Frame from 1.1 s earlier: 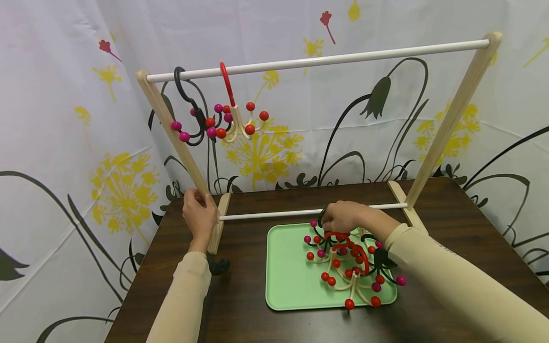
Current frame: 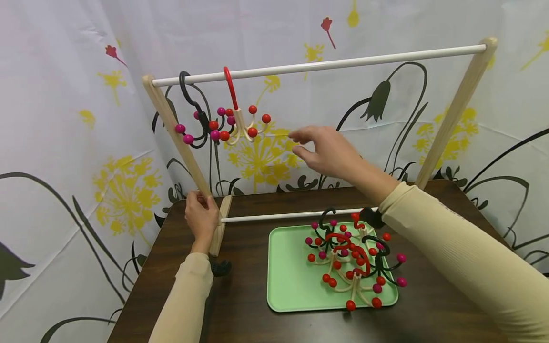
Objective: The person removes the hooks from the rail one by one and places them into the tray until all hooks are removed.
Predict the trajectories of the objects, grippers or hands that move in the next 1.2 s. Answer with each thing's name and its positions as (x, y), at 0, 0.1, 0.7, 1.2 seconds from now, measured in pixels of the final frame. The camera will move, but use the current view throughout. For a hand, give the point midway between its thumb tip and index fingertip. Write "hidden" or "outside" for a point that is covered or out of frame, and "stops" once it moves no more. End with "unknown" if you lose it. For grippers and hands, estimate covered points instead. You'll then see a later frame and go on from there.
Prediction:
red and cream hook with red balls: (238, 119) (238, 119) (239, 117) (266, 114)
right hand: (279, 146) (269, 133) (230, 106) (252, 114)

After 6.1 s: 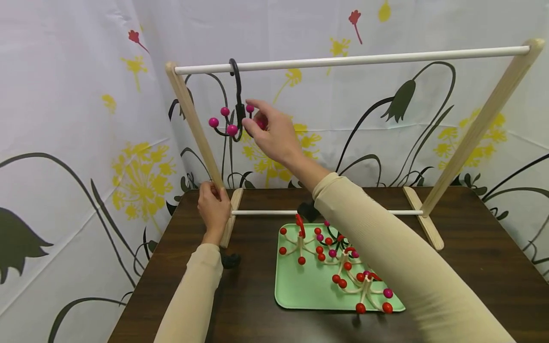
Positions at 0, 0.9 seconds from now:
black hook with pink balls: (240, 111) (276, 110)
right hand: (234, 114) (263, 112)

